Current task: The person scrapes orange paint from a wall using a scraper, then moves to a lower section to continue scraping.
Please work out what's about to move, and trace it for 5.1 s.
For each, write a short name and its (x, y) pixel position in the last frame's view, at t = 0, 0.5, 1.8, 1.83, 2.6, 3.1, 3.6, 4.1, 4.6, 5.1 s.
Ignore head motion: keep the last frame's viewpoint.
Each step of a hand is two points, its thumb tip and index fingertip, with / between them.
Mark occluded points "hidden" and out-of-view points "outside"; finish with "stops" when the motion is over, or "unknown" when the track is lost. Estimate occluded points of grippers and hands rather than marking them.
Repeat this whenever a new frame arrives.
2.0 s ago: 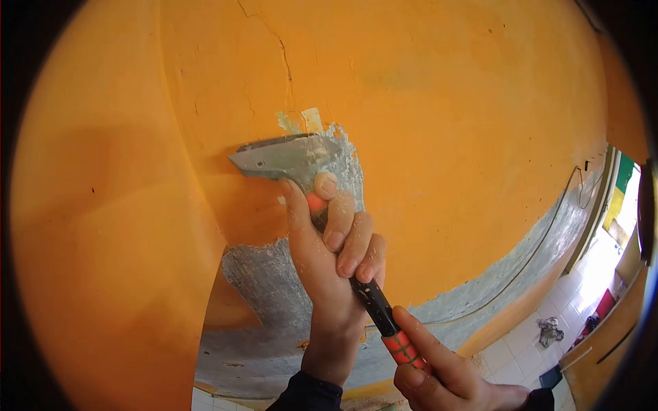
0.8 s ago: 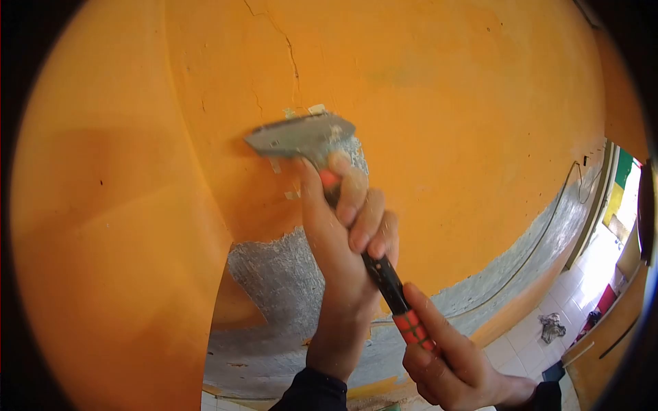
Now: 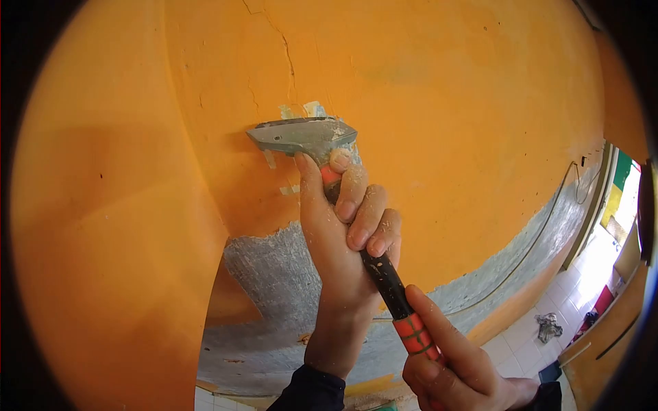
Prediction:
metal paint scraper with black and orange handle: (334, 190) (336, 188) (363, 336) (364, 336) (356, 348) (355, 347) (357, 347) (356, 346) (356, 342) (358, 347)
left hand: (298, 164)/(342, 169) (299, 165)/(342, 168) (351, 324)/(371, 334) (351, 325)/(371, 334) (351, 333)/(361, 352) (349, 332)/(361, 344) stops
right hand: (425, 367)/(413, 295) (426, 364)/(415, 294) (379, 387)/(376, 389) (378, 387)/(375, 390) (369, 395)/(371, 399) (366, 395)/(368, 396) (373, 394)/(376, 396) stops

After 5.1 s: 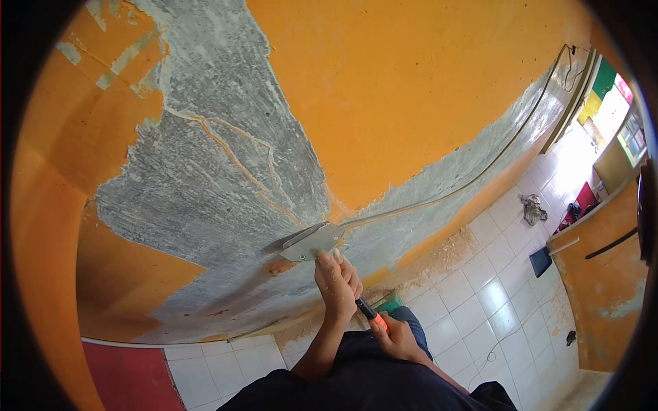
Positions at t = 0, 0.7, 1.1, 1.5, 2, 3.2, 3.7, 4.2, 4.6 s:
left hand: (320, 253)/(341, 266) (317, 255)/(337, 268) (314, 252)/(337, 264) (312, 255)/(335, 263) (309, 257)/(332, 270) (306, 260)/(337, 272) (309, 256)/(337, 269) stops
right hand: (373, 324)/(376, 327) (367, 324)/(372, 326) (366, 322)/(370, 324) (367, 322)/(371, 324) (365, 323)/(370, 325) (362, 343)/(363, 312) (358, 339)/(358, 310) stops

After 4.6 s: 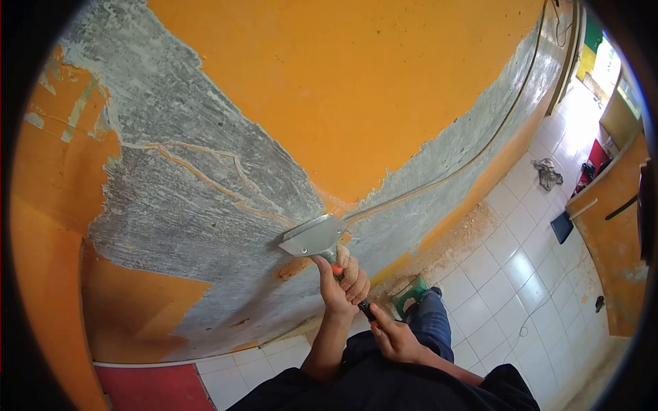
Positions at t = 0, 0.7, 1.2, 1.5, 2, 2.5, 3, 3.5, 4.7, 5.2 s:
right hand: (376, 334)/(374, 304) (375, 331)/(374, 302) (380, 332)/(376, 304) (378, 332)/(373, 304) (380, 330)/(375, 301) (381, 328)/(377, 299) (381, 329)/(377, 302) (382, 330)/(379, 303) (386, 325)/(383, 297) (388, 327)/(385, 297)

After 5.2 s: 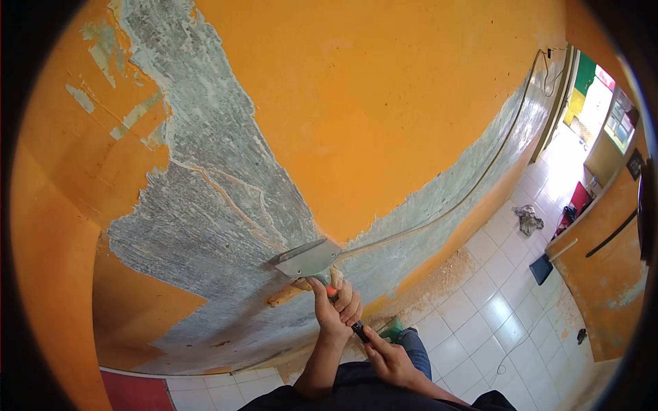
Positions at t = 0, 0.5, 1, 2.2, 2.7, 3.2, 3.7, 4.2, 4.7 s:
metal paint scraper with black and orange handle: (331, 292) (330, 291) (329, 288) (327, 280) (330, 277) stops
right hand: (369, 352)/(367, 326) (370, 351)/(367, 325) (378, 363)/(380, 340) (388, 364)/(389, 333) (395, 363)/(394, 329) stops

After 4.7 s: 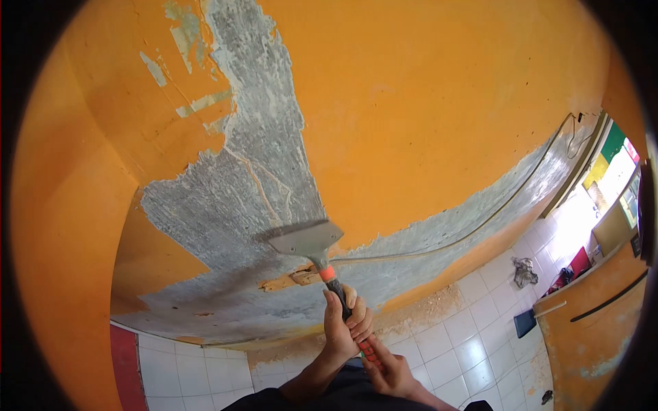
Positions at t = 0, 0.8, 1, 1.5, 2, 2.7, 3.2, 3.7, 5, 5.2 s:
metal paint scraper with black and orange handle: (328, 274) (330, 275) (330, 277) (332, 274) (331, 271) (327, 268) (325, 263) (322, 258) (317, 246) (316, 248)
right hand: (366, 366)/(372, 335) (364, 360)/(368, 332) (361, 359)/(366, 333) (361, 356)/(366, 330) (364, 363)/(357, 361) (365, 365)/(368, 371) (369, 366)/(371, 374) (372, 368)/(375, 375) (376, 372)/(372, 378) (379, 369)/(382, 382)

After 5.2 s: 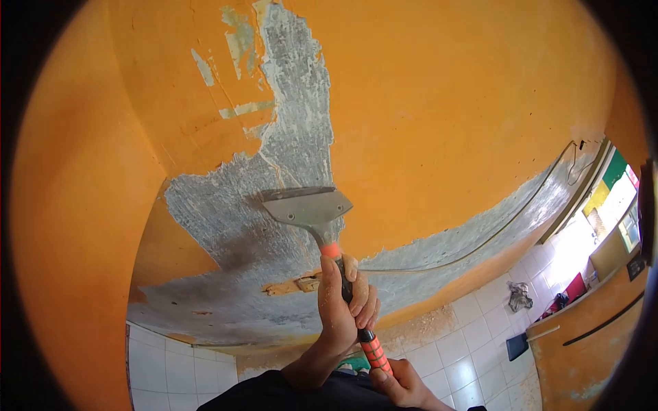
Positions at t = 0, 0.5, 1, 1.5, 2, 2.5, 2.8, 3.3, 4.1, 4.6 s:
metal paint scraper with black and orange handle: (332, 253) (330, 248) (329, 238) (329, 221) (337, 217) (332, 218) (331, 214) (328, 197) (321, 144) (313, 132)
left hand: (316, 257)/(352, 275) (316, 253)/(353, 271) (314, 244)/(354, 260) (312, 229)/(356, 247) (308, 203)/(354, 207) (302, 202)/(346, 218) (303, 195)/(347, 208) (298, 174)/(348, 189) (291, 128)/(344, 137) (283, 116)/(339, 123)
right hand: (382, 369)/(382, 384) (383, 369)/(383, 383) (380, 367)/(379, 380) (385, 368)/(386, 383) (396, 366)/(392, 387) (382, 364)/(384, 378) (390, 365)/(389, 381) (394, 364)/(395, 385) (411, 360)/(413, 385) (422, 370)/(418, 396)

